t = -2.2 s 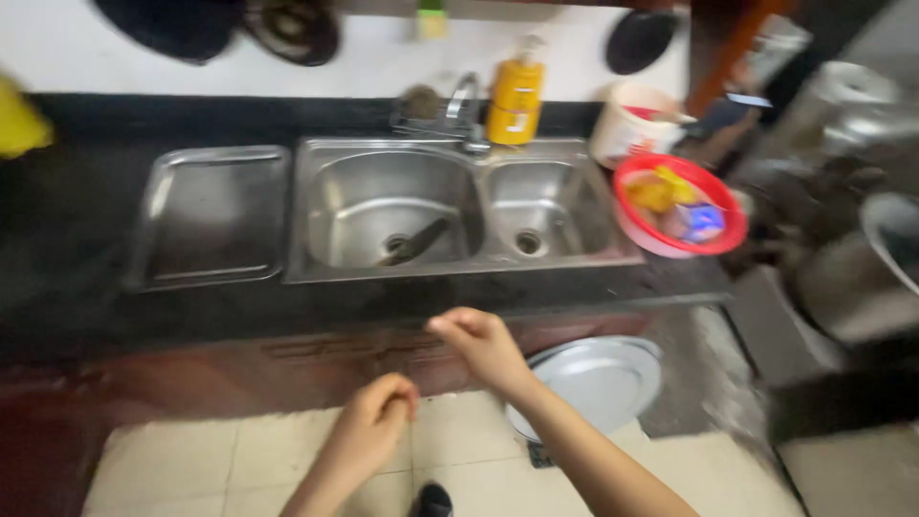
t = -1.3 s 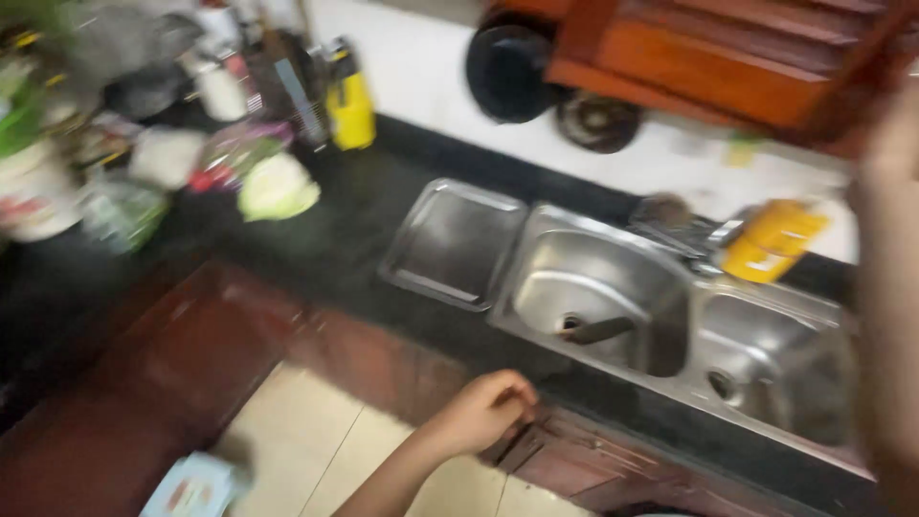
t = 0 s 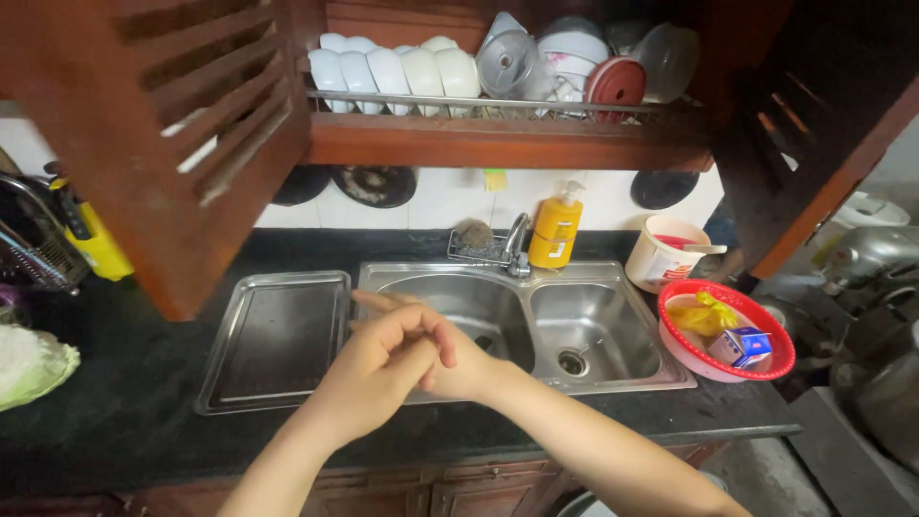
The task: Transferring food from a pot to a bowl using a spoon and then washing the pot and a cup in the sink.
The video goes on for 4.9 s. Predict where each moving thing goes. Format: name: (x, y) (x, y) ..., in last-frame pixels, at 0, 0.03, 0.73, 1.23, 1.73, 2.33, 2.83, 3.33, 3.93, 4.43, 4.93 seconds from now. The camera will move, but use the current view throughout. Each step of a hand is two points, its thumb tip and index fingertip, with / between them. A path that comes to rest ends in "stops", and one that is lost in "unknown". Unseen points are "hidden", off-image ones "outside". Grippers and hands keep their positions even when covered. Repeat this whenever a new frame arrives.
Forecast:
white bowl with pink flowers: (573, 52) (573, 52) (573, 52) (573, 52) (573, 52) (573, 52) (573, 52) (573, 52) (573, 52) outside outside
dark metal bowl: (573, 27) (573, 27) (573, 27) (573, 27) (573, 27) (573, 27) (573, 27) (573, 27) (561, 51) (562, 49) (554, 43)
left hand: (433, 350)/(444, 357) (433, 350)/(443, 356) (456, 344)/(465, 346) (439, 333)/(447, 337) (425, 292)/(433, 294) (460, 180)/(466, 173) (493, 83)/(494, 67) (503, 75)/(500, 56) (535, 69)/(540, 62) (561, 63)/(564, 62) (556, 58)/(541, 69)
right hand: (385, 383)/(360, 305) (394, 373)/(369, 304) (491, 305)/(476, 289) (479, 288)/(465, 275) (457, 256)/(444, 246) (505, 173)/(497, 164) (592, 67)/(584, 66) (590, 48)/(568, 69) (603, 48)/(583, 61) (605, 49)/(580, 58) (606, 46)/(577, 55)

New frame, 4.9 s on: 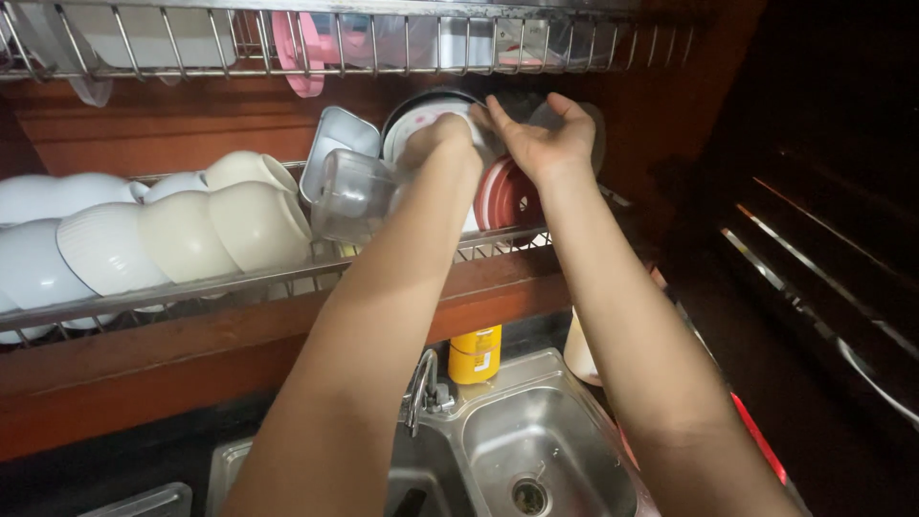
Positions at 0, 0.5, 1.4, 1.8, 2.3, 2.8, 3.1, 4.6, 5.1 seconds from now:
white bowl with pink flowers: (428, 132) (454, 126) (379, 505) outside hidden hidden hidden hidden hidden
dark metal bowl: (452, 98) (504, 111) (442, 183) hidden hidden hidden hidden hidden hidden
left hand: (462, 118)/(441, 136) (451, 147)/(415, 141) (270, 434)/(238, 405) outside unknown
right hand: (550, 92)/(499, 103) (563, 117)/(540, 88) (446, 400)/(378, 435) outside outside unknown

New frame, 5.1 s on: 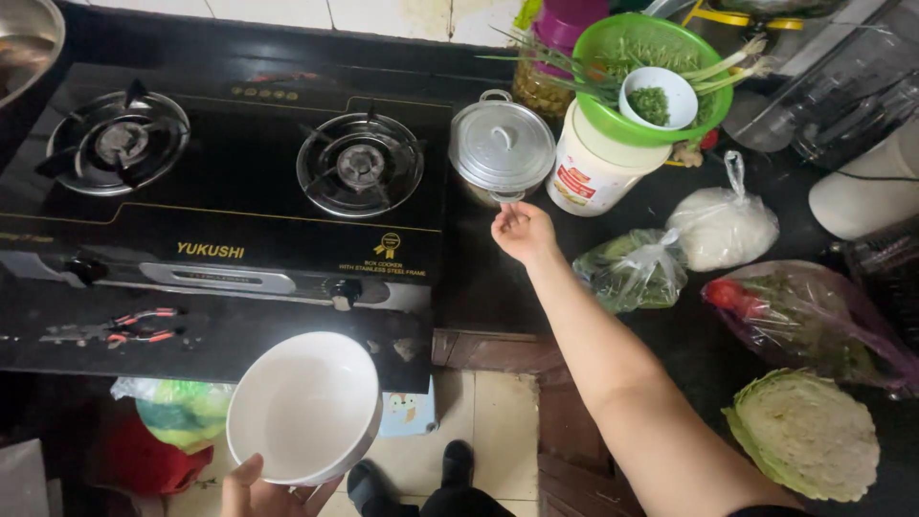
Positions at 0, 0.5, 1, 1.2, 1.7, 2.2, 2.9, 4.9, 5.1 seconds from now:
white bowl with pink flowers: hidden (329, 392) (337, 384) (322, 387) (362, 357) (500, 357) (645, 339) (557, 289) (486, 296)
small aluminium pot: (501, 158) (514, 234) (536, 257) stops
aluminium pot lid: (501, 145) (501, 145) (516, 252) (513, 251) (623, 351) outside outside stops
large metal serving spoon: hidden hidden hidden hidden hidden hidden hidden (880, 254) (796, 313)
right hand: (518, 203)/(515, 204) (531, 291)/(533, 294) (524, 255)/(536, 242) (520, 249)/(525, 248) (648, 354)/(657, 350) outside (874, 486)/(902, 489) (896, 277)/outside (805, 293)/(801, 269)

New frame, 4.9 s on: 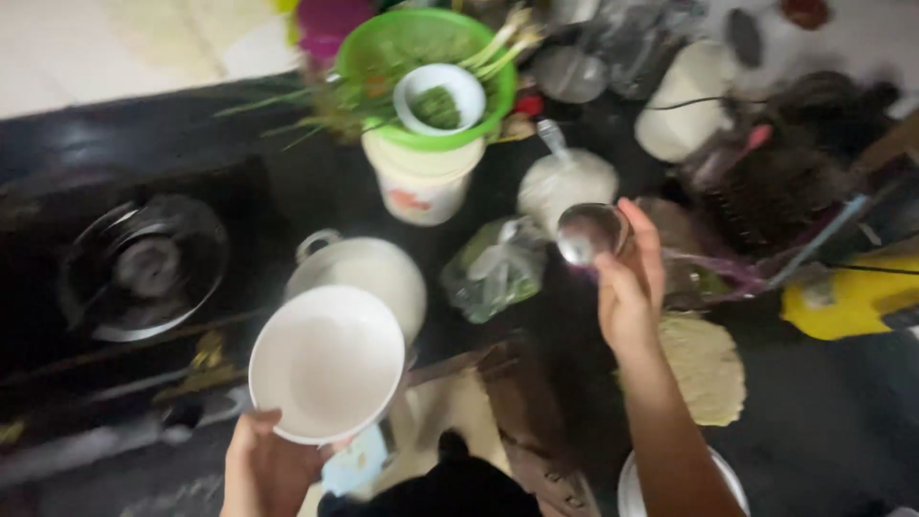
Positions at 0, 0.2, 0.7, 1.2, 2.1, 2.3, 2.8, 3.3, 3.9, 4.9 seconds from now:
white bowl with pink flowers: (327, 363) (243, 404) (188, 460) (175, 492) (182, 503) (196, 498) (225, 450) (203, 339) (315, 315) (185, 383)
large metal serving spoon: (592, 241) (543, 317) (447, 439) (379, 324) (372, 287) (358, 318) (367, 324) (384, 302) (338, 314) (396, 289)
left hand: (264, 465)/(304, 408) (183, 467)/(232, 412) outside/(176, 468) outside/(168, 499) outside/(171, 512) outside/(185, 506) (170, 515)/(210, 476) (262, 363)/(185, 367) (299, 354)/(315, 348) (164, 449)/(187, 412)
right hand: (606, 261)/(628, 196) (543, 298)/(538, 272) (434, 417)/(426, 434) (425, 396)/(417, 377) (400, 320)/(395, 301) (388, 333)/(384, 328) (405, 340)/(399, 337) (431, 324)/(424, 317) (398, 369)/(385, 341) (418, 318)/(417, 308)

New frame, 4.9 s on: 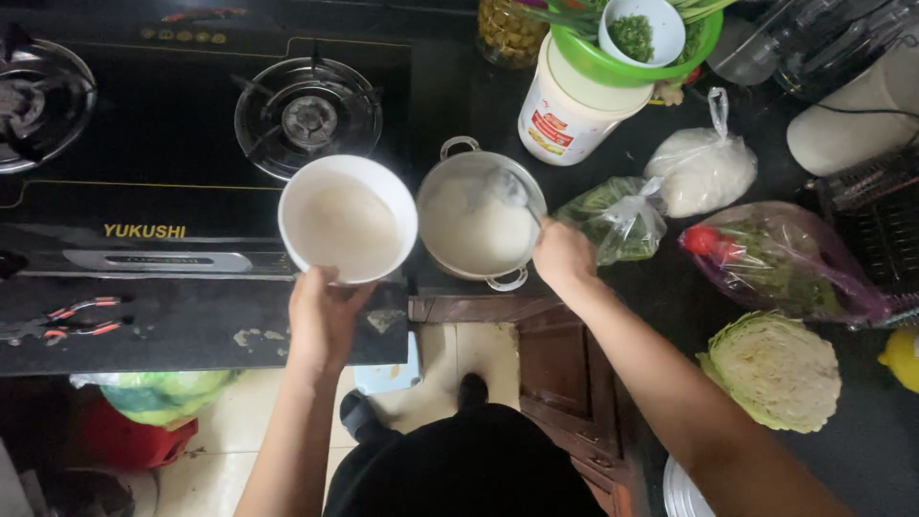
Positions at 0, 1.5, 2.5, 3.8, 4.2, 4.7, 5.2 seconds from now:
white bowl with pink flowers: (347, 220) (377, 219) (450, 194) (303, 250) (326, 243) (370, 228) (384, 224)
large metal serving spoon: (523, 200) (516, 212) (497, 189) (469, 241) (473, 239) (518, 214) (526, 200)
left hand: (326, 269)/(339, 248) (361, 262)/(365, 244) (425, 237)/(441, 220) (292, 304)/(301, 262) (313, 295)/(320, 257) (350, 276)/(366, 245) (373, 261)/(378, 248)
right hand: (538, 232)/(535, 224) (559, 248)/(548, 235) (552, 275)/(543, 242) (493, 267)/(488, 270) (512, 265)/(503, 258) (562, 248)/(552, 243) (571, 240)/(558, 234)

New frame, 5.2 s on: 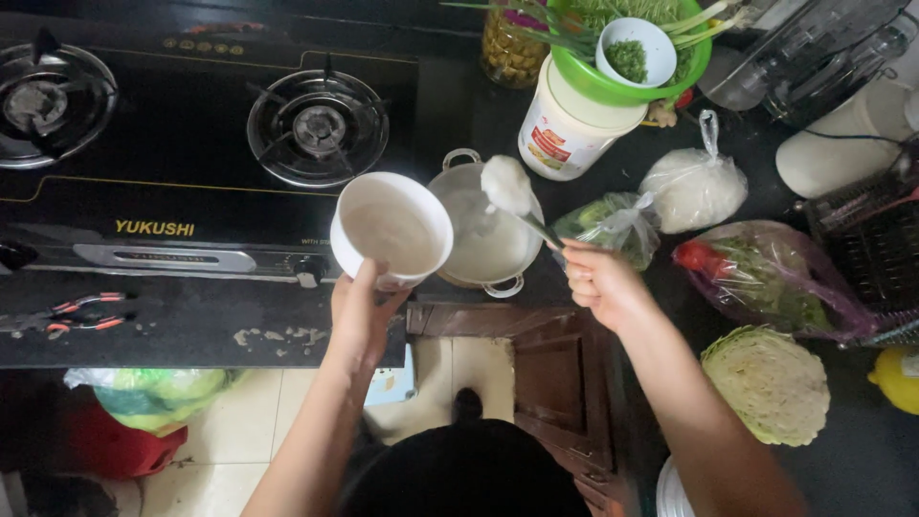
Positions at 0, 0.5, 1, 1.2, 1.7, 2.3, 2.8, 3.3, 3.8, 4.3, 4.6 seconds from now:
white bowl with pink flowers: (391, 230) (455, 203) (445, 211) (427, 217) (301, 219) (274, 220) (274, 208) stops
small aluminium pot: (484, 225) (484, 225) (484, 225) (484, 225) (484, 225) (484, 225) (484, 225) (484, 225) (476, 187) (482, 189) (486, 194)
large metal serving spoon: (527, 213) (493, 201) (484, 220) (481, 223) (516, 233) (471, 236) (453, 234) (471, 211) (472, 218) (482, 239) (500, 189)
left hand: (379, 263)/(383, 252) (429, 239)/(443, 228) (418, 251)/(433, 240) (399, 249)/(420, 239) (284, 262)/(304, 237) (261, 261)/(279, 240) (253, 251)/(280, 238) (492, 319)/(497, 320) (499, 289)/(497, 275) (480, 288)/(479, 274) (467, 300)/(467, 278)
right hand: (568, 252)/(557, 246) (550, 271)/(541, 238) (533, 276)/(525, 254) (538, 275)/(520, 263) (548, 257)/(538, 256) (491, 259)/(483, 244) (495, 268)/(478, 243) (498, 248)/(485, 227) (506, 248)/(493, 235) (529, 267)/(512, 250) (521, 237)/(518, 219)

